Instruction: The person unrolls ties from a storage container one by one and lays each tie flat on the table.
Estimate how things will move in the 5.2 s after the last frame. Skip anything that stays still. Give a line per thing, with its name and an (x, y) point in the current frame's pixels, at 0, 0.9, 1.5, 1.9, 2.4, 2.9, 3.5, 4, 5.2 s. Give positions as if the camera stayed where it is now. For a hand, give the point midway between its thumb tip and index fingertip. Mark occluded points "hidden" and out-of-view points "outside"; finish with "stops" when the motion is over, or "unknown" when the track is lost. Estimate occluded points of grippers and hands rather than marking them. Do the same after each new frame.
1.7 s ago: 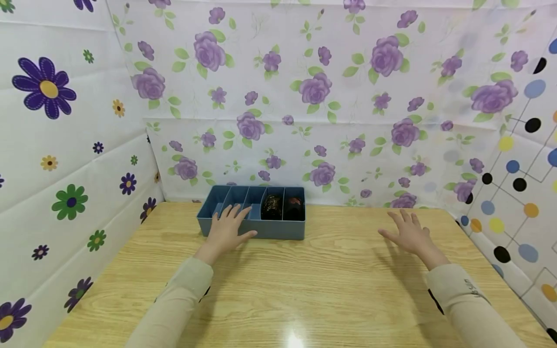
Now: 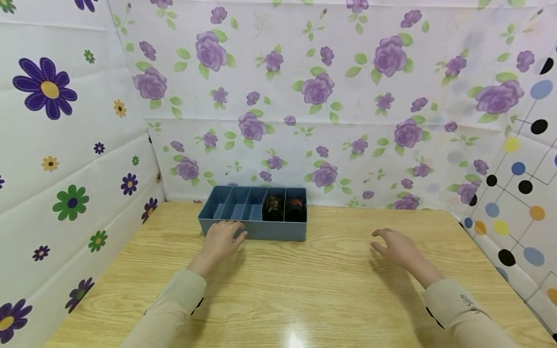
left hand: (244, 230) (238, 227) (238, 219) (244, 216) (249, 210) stops
right hand: (366, 239) (338, 232) (322, 229) (314, 228) (311, 224) (298, 223) (287, 219) (277, 215) (264, 206)

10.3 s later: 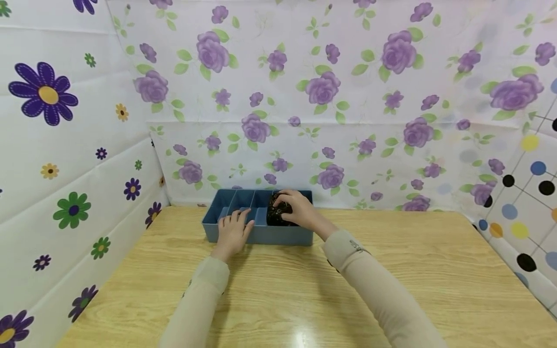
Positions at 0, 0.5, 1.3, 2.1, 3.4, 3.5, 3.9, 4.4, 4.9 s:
black tie with gold pattern: (280, 211) (283, 210) (286, 217) (297, 231) (314, 251) (314, 253) (317, 261) (317, 269) (317, 273)
left hand: (250, 214) (250, 214) (250, 214) (249, 214) (287, 234) (292, 239) (305, 255) (308, 265) (308, 268)
right hand: (275, 210) (279, 208) (284, 216) (297, 228) (314, 248) (314, 251) (316, 257) (315, 261) (315, 265)

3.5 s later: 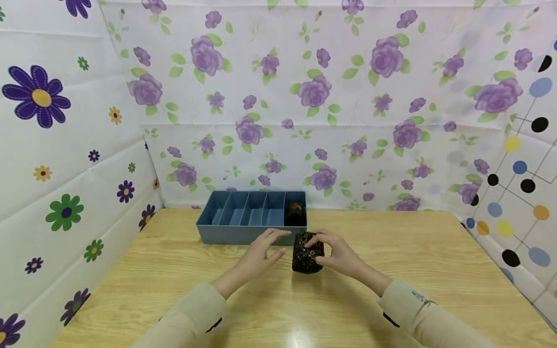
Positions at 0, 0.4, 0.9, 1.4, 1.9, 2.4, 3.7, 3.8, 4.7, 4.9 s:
black tie with gold pattern: (307, 252) (310, 260) (310, 268) (311, 272) (311, 275) (310, 275) (311, 278) (311, 278) (316, 277) (318, 277)
left hand: (286, 239) (299, 254) (301, 264) (302, 267) (300, 267) (296, 265) (295, 276) (295, 275) (297, 278) (299, 278)
right hand: (307, 250) (309, 256) (308, 261) (308, 264) (307, 266) (307, 266) (309, 270) (309, 269) (316, 273) (316, 269)

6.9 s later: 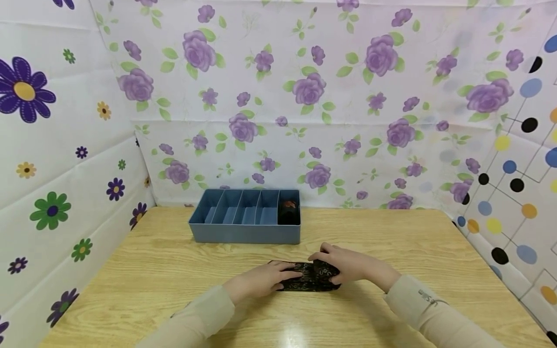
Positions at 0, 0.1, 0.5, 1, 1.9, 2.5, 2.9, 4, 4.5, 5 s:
left hand: (290, 277) (288, 277) (284, 277) (281, 276) (279, 275) (304, 279) (306, 281) (301, 279) stops

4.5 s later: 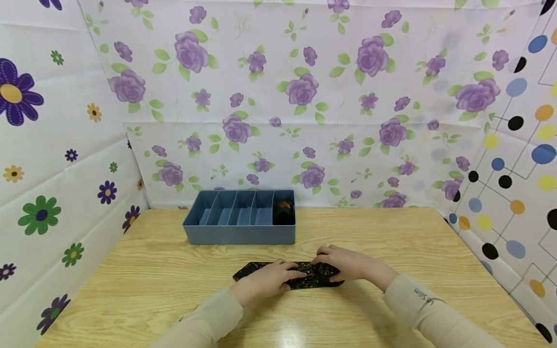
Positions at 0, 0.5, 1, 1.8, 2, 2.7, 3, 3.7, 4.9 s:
left hand: (296, 280) (297, 281) (296, 281) (297, 280) (297, 280) (297, 281) (296, 280) (288, 279) (280, 279)
right hand: (316, 270) (318, 268) (323, 268) (331, 270) (332, 270) (337, 271) stops

